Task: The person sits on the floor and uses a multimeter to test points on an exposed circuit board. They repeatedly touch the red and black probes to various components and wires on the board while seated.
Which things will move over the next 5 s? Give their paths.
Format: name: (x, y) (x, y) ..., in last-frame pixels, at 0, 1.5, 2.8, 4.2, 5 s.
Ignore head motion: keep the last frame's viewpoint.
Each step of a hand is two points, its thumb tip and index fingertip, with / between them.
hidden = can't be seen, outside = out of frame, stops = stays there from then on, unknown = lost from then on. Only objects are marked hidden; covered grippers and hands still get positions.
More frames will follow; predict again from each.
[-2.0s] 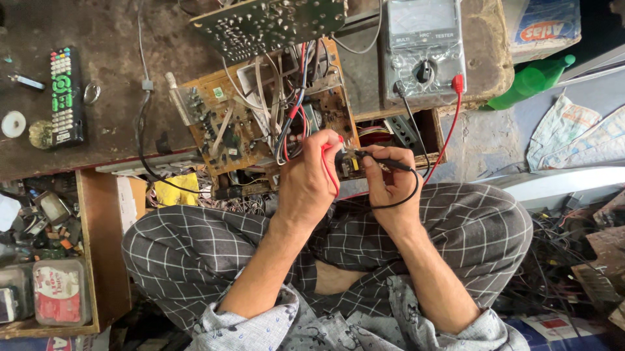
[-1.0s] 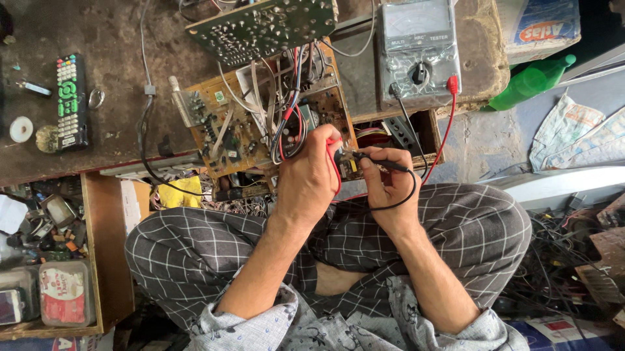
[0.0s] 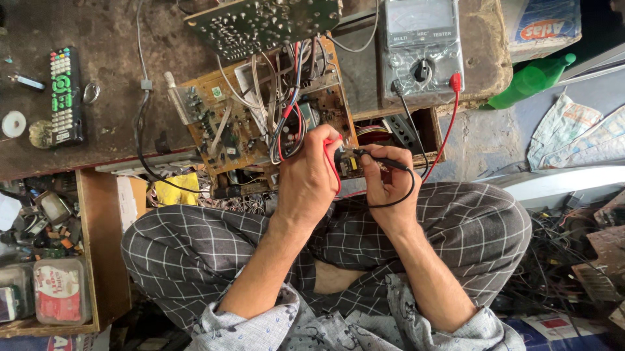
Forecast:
red multimeter probe: (332, 141) (333, 143) (331, 141) (329, 144) (264, 198)
black multimeter probe: (382, 160) (380, 161) (387, 161) (392, 163) (406, 165)
left hand: (339, 142)/(329, 132) (337, 143)/(331, 133) (338, 140)/(325, 134) (336, 143)/(323, 138) (265, 204)/(249, 200)
right hand: (366, 158)/(377, 152) (366, 159)/(376, 153) (375, 160)/(388, 155) (376, 161)/(388, 155) (399, 164)/(412, 156)

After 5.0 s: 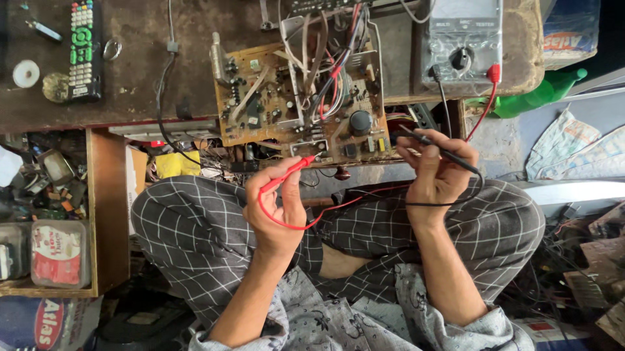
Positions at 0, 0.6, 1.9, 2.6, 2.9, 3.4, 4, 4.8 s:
red multimeter probe: (296, 168) (353, 126) (358, 108) (358, 112) (358, 116) stops
black multimeter probe: (437, 149) (421, 166) (431, 151) (421, 145) (418, 147) (412, 149) (406, 151) (401, 155)
left hand: (296, 174)/(281, 167) (362, 127)/(350, 116) (369, 111)/(357, 100) (368, 115)/(358, 105) (368, 118)/(358, 108) stops
right hand: (431, 148)/(444, 141) (421, 169)/(428, 160) (426, 147)/(426, 141) (413, 139)/(413, 135) (409, 142)/(408, 137) (402, 144)/(402, 138) (398, 148)/(401, 140) (391, 147)/(395, 138)

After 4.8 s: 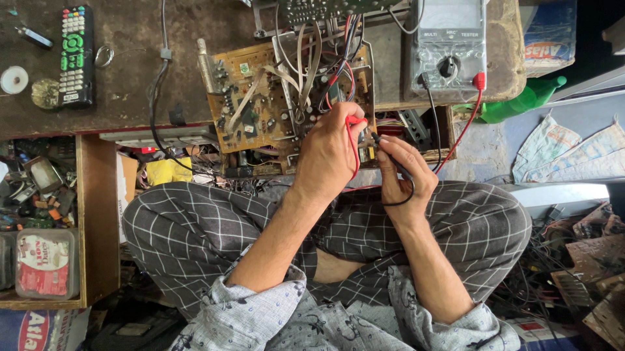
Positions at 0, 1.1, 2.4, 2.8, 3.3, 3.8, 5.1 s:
black multimeter probe: (393, 158) (399, 157) (410, 154) (405, 160) (410, 157) (410, 157) (405, 151)
right hand: (383, 151)/(387, 142) (390, 152)/(390, 144) (406, 151)/(405, 140) (399, 155)/(398, 146) (403, 153)/(403, 143) (402, 154)/(404, 144) (400, 147)/(396, 134)

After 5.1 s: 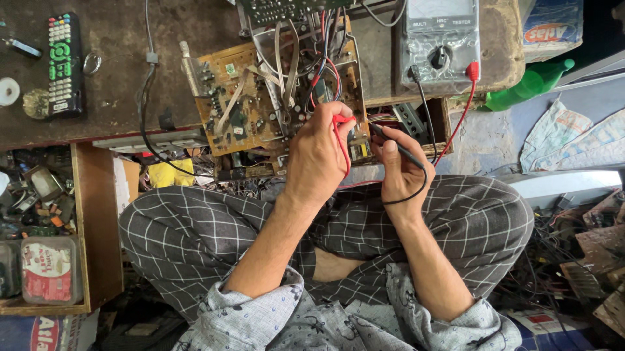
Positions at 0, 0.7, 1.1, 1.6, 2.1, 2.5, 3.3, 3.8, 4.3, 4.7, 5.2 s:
red multimeter probe: (343, 119) (344, 120) (345, 121) (345, 121) (352, 129) (353, 132) (355, 135) (354, 125) (357, 119) (351, 119) (351, 120)
black multimeter probe: (396, 146) (405, 143) (405, 140) (411, 149) (412, 149) (411, 148) (404, 146) (408, 151) (410, 149) (402, 143) (408, 143)
left hand: (351, 120)/(340, 111) (353, 121)/(341, 113) (353, 121)/(342, 113) (355, 121)/(343, 113) (359, 132)/(352, 119) (360, 134)/(356, 123) (362, 137)/(358, 126) (359, 126)/(356, 113) (359, 123)/(359, 108) (356, 122)/(351, 109) (355, 122)/(352, 109)
right hand: (391, 143)/(387, 129) (399, 139)/(393, 126) (404, 138)/(396, 126) (408, 145)/(402, 135) (406, 146)/(402, 135) (406, 146)/(402, 135) (397, 143)/(393, 131) (401, 146)/(396, 137) (402, 146)/(398, 136) (396, 140)/(392, 129) (400, 139)/(395, 128)

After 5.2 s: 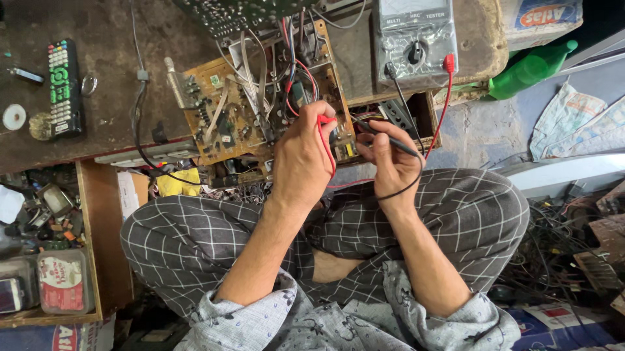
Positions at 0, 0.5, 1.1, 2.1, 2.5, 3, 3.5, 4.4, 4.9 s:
red multimeter probe: (325, 120) (326, 120) (326, 120) (232, 189) (207, 153) (222, 165) (238, 166) (231, 142) (233, 144)
black multimeter probe: (389, 139) (386, 143) (375, 145) (393, 167) (309, 221) (288, 206) (304, 190) (300, 193) (289, 186)
left hand: (330, 122)/(323, 110) (332, 121)/(324, 110) (333, 122)/(324, 110) (231, 197)/(212, 189) (211, 157)/(192, 152) (233, 164)/(212, 156) (248, 167)/(228, 160) (244, 147)/(229, 138) (249, 142)/(228, 131)
right hand: (380, 136)/(375, 125) (376, 139)/(372, 131) (364, 141)/(360, 131) (384, 165)/(392, 158) (304, 211)/(299, 203) (288, 202)/(276, 187) (291, 201)/(288, 186) (284, 202)/(282, 191) (274, 196)/(271, 183)

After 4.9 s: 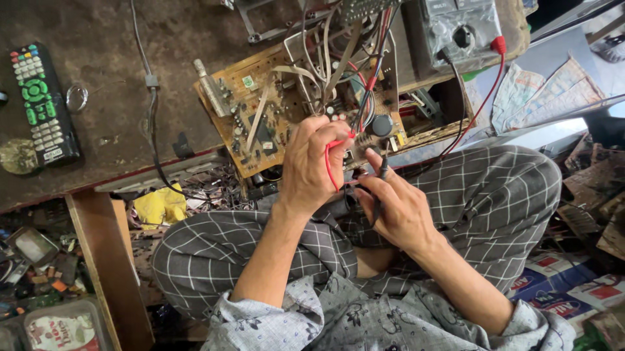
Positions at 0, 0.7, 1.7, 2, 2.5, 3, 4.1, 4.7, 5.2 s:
red multimeter probe: (339, 140) (340, 144) (341, 147) (342, 149) (343, 150) (344, 151) (360, 175) (363, 171) (364, 170)
black multimeter probe: (381, 178) (364, 171) (416, 179) (395, 165) (387, 159) (391, 161) stops
right hand: (360, 193)/(365, 178) (347, 194)/(352, 182) (408, 181)/(425, 177) (396, 170)/(416, 166) (387, 164)/(402, 156) (384, 163)/(399, 156) (391, 169)/(411, 167) stops

